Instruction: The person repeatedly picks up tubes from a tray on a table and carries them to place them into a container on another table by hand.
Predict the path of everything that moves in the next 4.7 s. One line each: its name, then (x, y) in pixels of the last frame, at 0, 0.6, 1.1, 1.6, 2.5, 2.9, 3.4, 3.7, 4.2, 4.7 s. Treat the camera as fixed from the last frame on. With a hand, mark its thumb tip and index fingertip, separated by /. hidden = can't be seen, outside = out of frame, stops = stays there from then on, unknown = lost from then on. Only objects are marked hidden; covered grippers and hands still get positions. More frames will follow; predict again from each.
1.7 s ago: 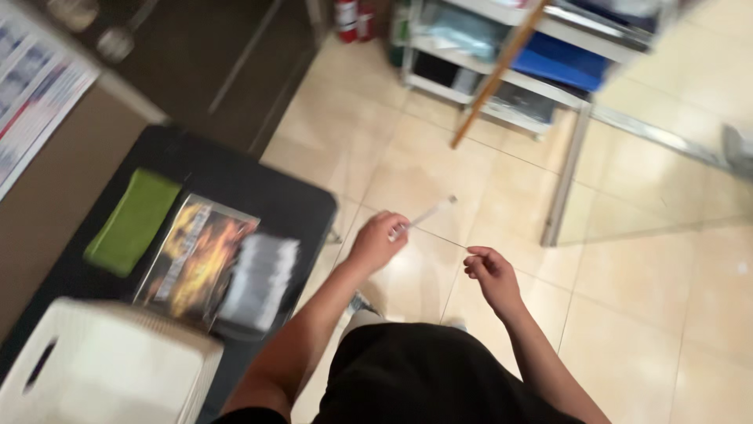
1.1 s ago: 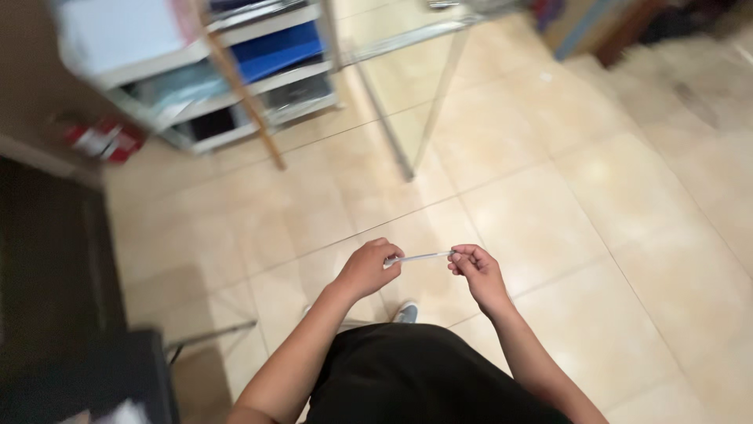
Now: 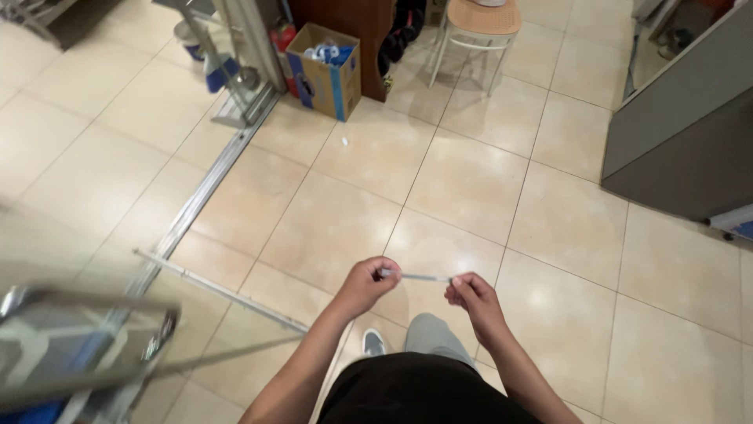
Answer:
thin clear pen-like tube: (416, 277) (431, 151) (408, 52) outside outside hidden hidden hidden hidden hidden
left hand: (399, 273)/(398, 274) (418, 145)/(417, 144) (392, 50)/(392, 51) outside outside outside outside outside (406, 109)/(398, 120) (440, 203)/(435, 214)
right hand: (458, 279)/(453, 285) (465, 156)/(458, 160) (440, 51)/(434, 51) outside outside outside outside outside (398, 83)/(394, 88) (420, 197)/(418, 204)

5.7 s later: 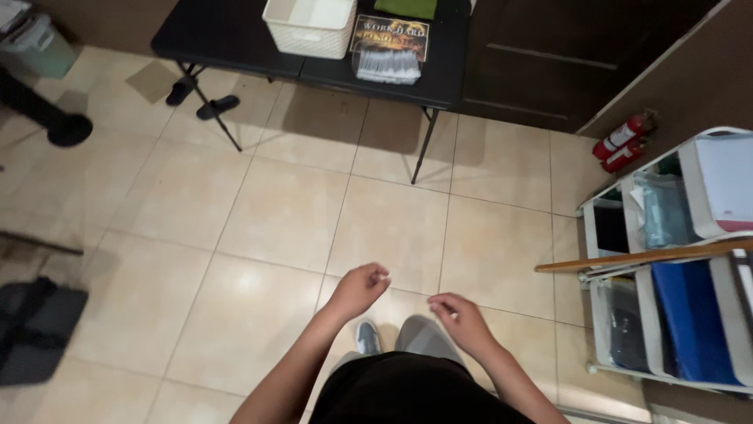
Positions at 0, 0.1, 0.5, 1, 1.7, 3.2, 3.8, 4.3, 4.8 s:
thin clear pen-like tube: hidden hidden hidden hidden hidden (487, 116) (476, 258) outside outside
left hand: (386, 284)/(383, 278) (395, 248)/(392, 244) (409, 167)/(406, 164) (400, 89)/(394, 87) (390, 78)/(382, 78) (478, 109)/(484, 111) (480, 243)/(478, 247) (513, 415)/(509, 416) outside
right hand: (434, 306)/(430, 304) (438, 278)/(434, 275) (437, 178)/(434, 178) (445, 82)/(442, 83) (445, 70)/(444, 76) (485, 135)/(490, 140) (472, 286)/(469, 284) outside outside

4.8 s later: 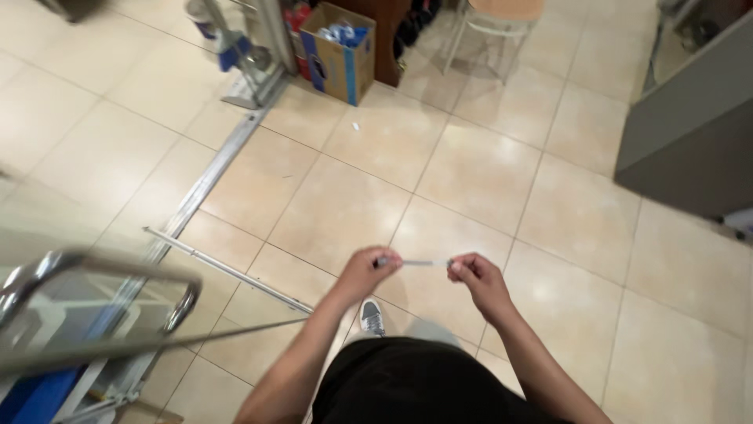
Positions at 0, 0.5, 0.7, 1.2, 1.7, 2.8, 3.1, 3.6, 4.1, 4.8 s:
thin clear pen-like tube: (414, 263) (441, 199) (449, 154) (439, 53) outside outside hidden hidden hidden hidden
left hand: (401, 267)/(400, 265) (431, 193)/(429, 196) (442, 151)/(439, 152) (426, 51)/(426, 54) outside outside outside outside (437, 84)/(429, 90) (495, 242)/(489, 251)
right hand: (456, 266)/(453, 265) (476, 210)/(472, 209) (485, 158)/(482, 158) (472, 45)/(468, 54) outside outside outside outside (418, 72)/(413, 75) (447, 233)/(443, 239)

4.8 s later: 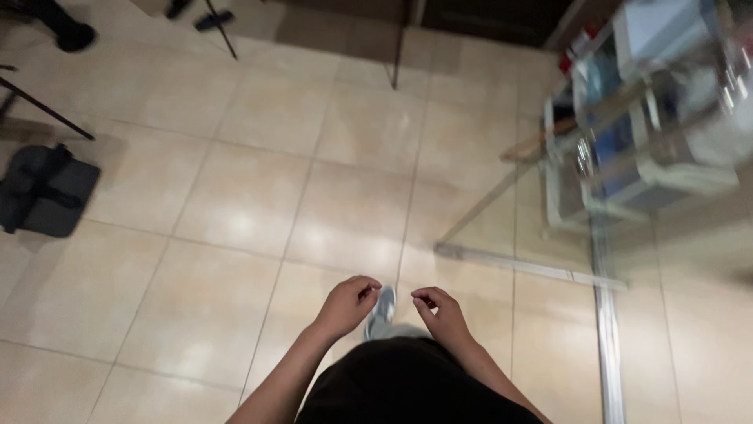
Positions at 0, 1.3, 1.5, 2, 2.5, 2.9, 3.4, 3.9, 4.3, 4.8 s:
thin clear pen-like tube: hidden hidden hidden hidden hidden hidden outside (432, 31) (425, 86) (408, 180)
left hand: (377, 294)/(378, 287) outside outside outside outside outside outside (431, 13)/(433, 21) (430, 69)/(429, 77) (422, 167)/(420, 174)
right hand: (415, 302)/(415, 298) (386, 22)/(386, 24) outside outside outside outside outside (426, 48)/(428, 54) (412, 106)/(411, 107) (381, 195)/(384, 193)

